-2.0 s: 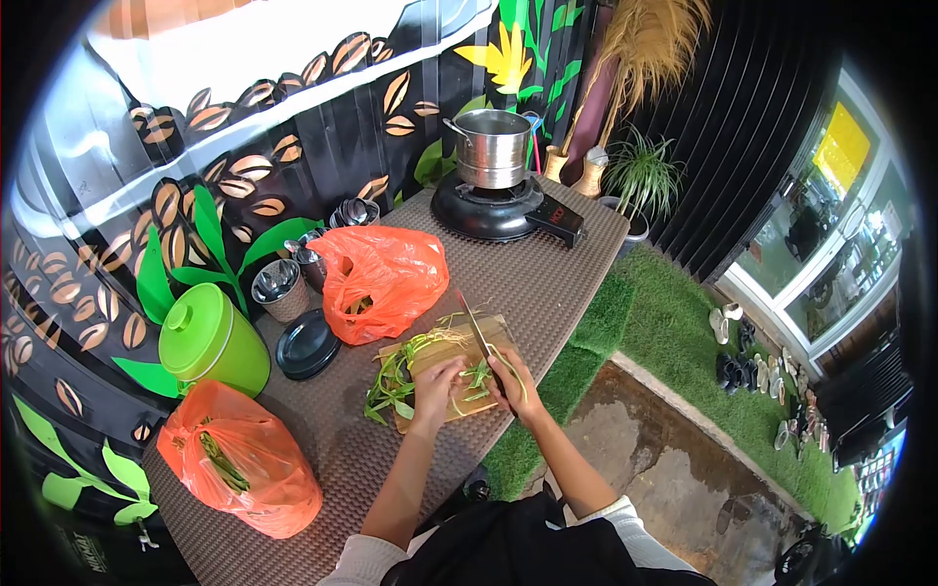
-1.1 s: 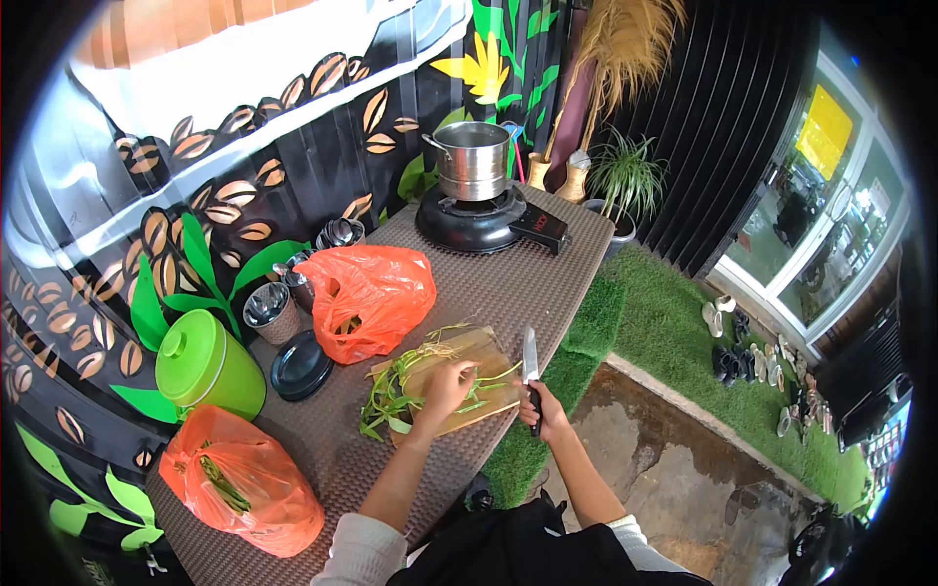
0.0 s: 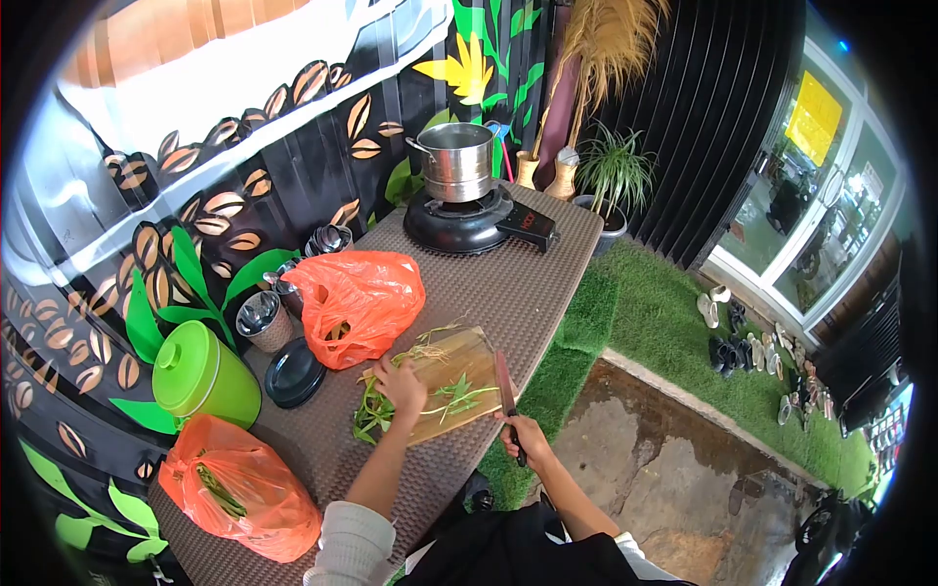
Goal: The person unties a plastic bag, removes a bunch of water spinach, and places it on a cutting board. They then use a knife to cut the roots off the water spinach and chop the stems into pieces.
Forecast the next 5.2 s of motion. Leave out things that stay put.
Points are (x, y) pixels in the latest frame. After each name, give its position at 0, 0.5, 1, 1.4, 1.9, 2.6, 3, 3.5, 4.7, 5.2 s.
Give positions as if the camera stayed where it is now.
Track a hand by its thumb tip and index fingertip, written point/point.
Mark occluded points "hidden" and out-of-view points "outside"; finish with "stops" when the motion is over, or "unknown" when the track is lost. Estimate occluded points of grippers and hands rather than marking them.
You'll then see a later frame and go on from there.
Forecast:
kitchen knife with black handle: (509, 404) (500, 408) (506, 407) (507, 409) (495, 414) (474, 418) (460, 422) (493, 402) (481, 393) (478, 389)
bunch of water spinach: (383, 393) (379, 361) (367, 371) stops
single water spinach stalk: hidden (403, 399) (400, 403) (386, 405) (379, 376) (399, 391) (409, 394) (430, 407) stops
left hand: (412, 366)/(410, 361) (391, 353)/(395, 346) (406, 388)/(398, 386) (397, 408)/(398, 398) (398, 362)/(393, 363) (437, 375)/(433, 370) (450, 376)/(450, 371) (473, 393)/(473, 389) stops
right hand: (508, 415)/(497, 413) (501, 419)/(490, 419) (505, 417)/(495, 418) (507, 421)/(496, 420) (491, 431)/(492, 431) (475, 437)/(483, 431) (459, 439)/(461, 437) (496, 419)/(505, 421) (483, 409)/(499, 408) (483, 406)/(497, 404)

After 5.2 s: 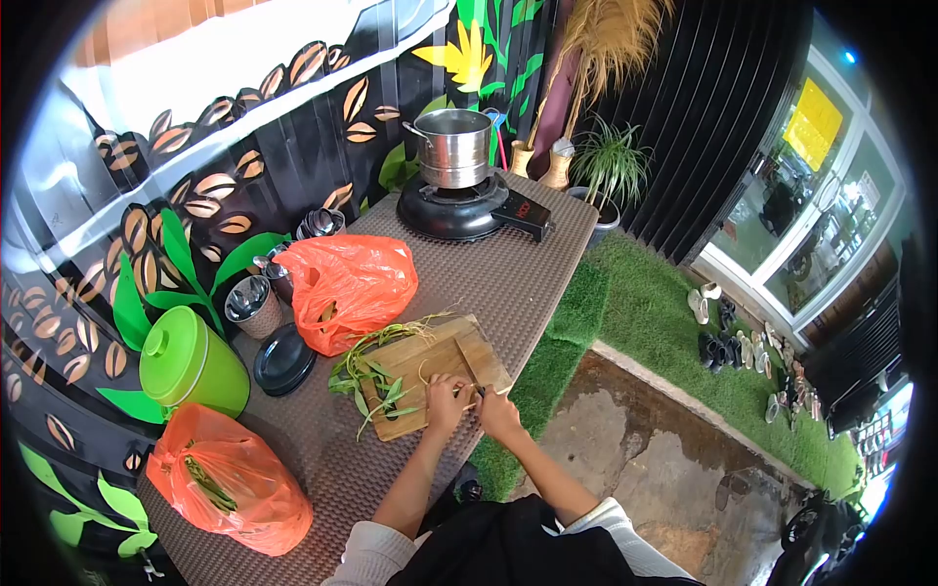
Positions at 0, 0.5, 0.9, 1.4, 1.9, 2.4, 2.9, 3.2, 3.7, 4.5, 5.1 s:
left hand: (468, 384)/(467, 382) (463, 385)/(464, 382) (458, 387)/(458, 373) (461, 386)/(458, 376) (461, 384)/(458, 378) (450, 389)/(452, 379) stops

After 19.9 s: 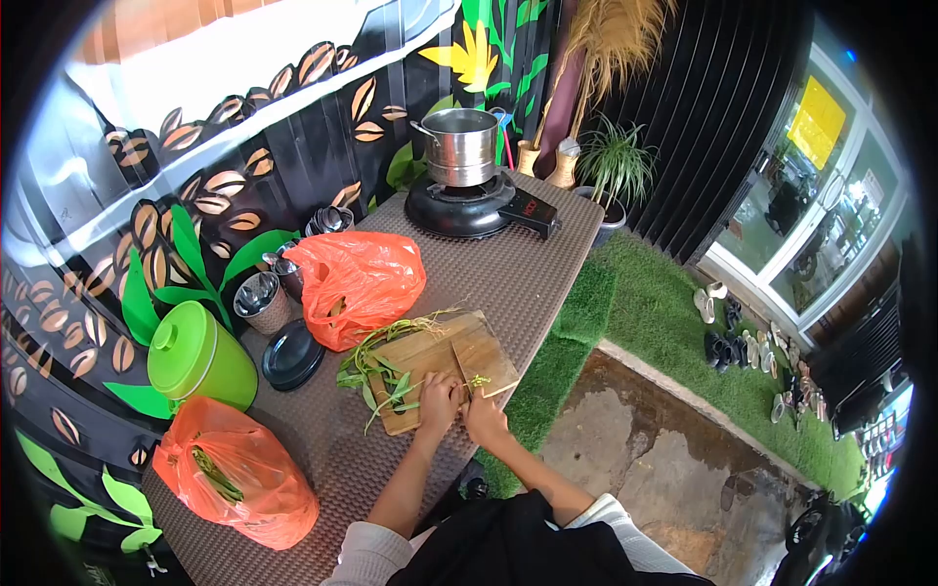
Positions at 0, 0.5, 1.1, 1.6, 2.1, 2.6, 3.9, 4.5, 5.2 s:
single water spinach stalk: (422, 394) (422, 395) (423, 396) (425, 395) (425, 395) (425, 395) (399, 396) (397, 395) (411, 394)
left hand: (458, 383)/(458, 379) (458, 383)/(458, 380) (456, 384)/(455, 378) (461, 381)/(461, 375) (461, 382)/(456, 381) (461, 380)/(451, 384) (389, 402)/(386, 397) (390, 388)/(383, 382) (448, 385)/(448, 379)
right hand: (463, 399)/(478, 393) (462, 396)/(476, 389) (471, 393)/(484, 385) (466, 400)/(483, 390) (467, 394)/(480, 389) (472, 394)/(486, 385) (470, 401)/(483, 393) (464, 406)/(476, 396) (482, 401)/(493, 395)

